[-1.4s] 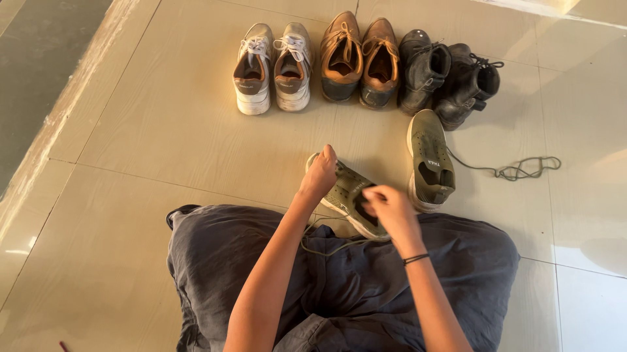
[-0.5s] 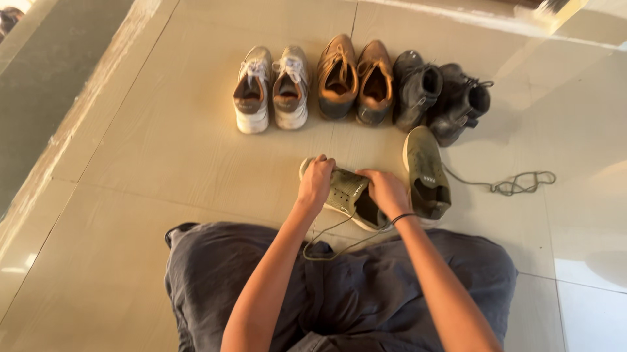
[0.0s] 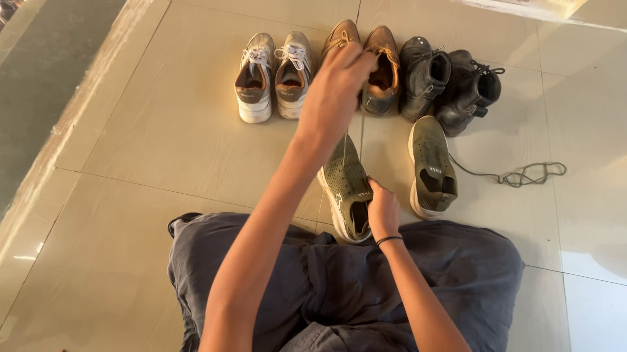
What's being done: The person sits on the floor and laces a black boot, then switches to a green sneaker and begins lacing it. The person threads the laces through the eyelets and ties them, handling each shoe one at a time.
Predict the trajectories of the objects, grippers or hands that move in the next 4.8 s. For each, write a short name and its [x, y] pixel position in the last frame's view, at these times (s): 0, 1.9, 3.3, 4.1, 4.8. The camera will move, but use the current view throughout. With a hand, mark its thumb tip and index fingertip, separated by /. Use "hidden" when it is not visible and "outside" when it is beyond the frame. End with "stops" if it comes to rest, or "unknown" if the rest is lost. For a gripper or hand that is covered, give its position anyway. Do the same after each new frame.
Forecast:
olive green sneaker: [346, 188] [340, 199] [333, 193] [333, 187] [340, 183]
olive green shoelace: [345, 156] [343, 166] [343, 167] [313, 160] [308, 158]
left hand: [357, 80]/[368, 70] [386, 50]/[392, 44] [259, 181]/[262, 170] [320, 197]/[324, 181] [343, 193]/[338, 187]
right hand: [378, 196]/[371, 179] [355, 214]/[360, 208] [530, 114]/[527, 110] [396, 133]/[392, 135] [342, 162]/[342, 160]

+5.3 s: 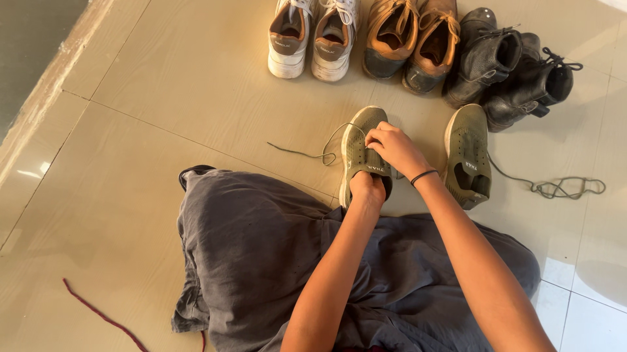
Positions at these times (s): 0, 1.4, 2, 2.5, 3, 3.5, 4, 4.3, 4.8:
olive green sneaker: [365, 160] [376, 166] [387, 162] [386, 161] [396, 157] stops
olive green shoelace: [345, 129] [381, 154] [397, 179] [385, 149] [388, 145] [395, 173] [399, 180] [396, 172] [386, 159]
left hand: [364, 164]/[364, 157] [383, 195]/[377, 196] [381, 338]/[382, 328] [309, 144]/[314, 134] [344, 146]/[353, 139] [384, 189]/[389, 177] [406, 143]/[406, 141] [405, 132]/[405, 134] [402, 138]/[404, 141]
right hand: [370, 145]/[369, 143] [394, 174]/[397, 176] [407, 168]/[410, 168] [407, 168]/[410, 165] [360, 196]/[376, 167] [391, 184]/[389, 178] [438, 156]/[432, 149] [418, 153]/[416, 143] [391, 175]/[392, 162]

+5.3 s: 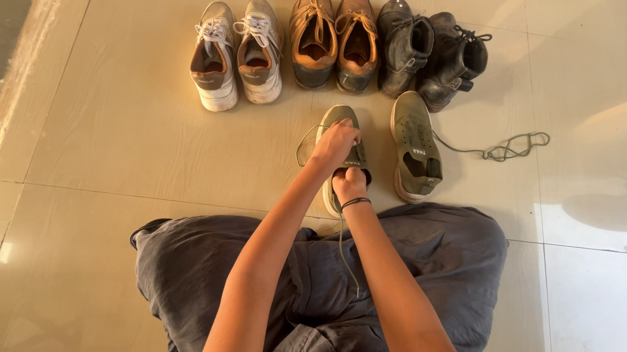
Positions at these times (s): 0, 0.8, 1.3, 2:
olive green sneaker: [344, 159] [338, 166] [334, 174] [335, 177]
olive green shoelace: [336, 156] [307, 153] [312, 166] [334, 158]
left hand: [349, 141]/[355, 141] [351, 178]/[339, 159] [341, 188]/[343, 173] [335, 181]/[336, 167]
right hand: [350, 160]/[352, 155] [354, 165]/[347, 155] [351, 172]/[342, 172] [351, 188]/[354, 187]

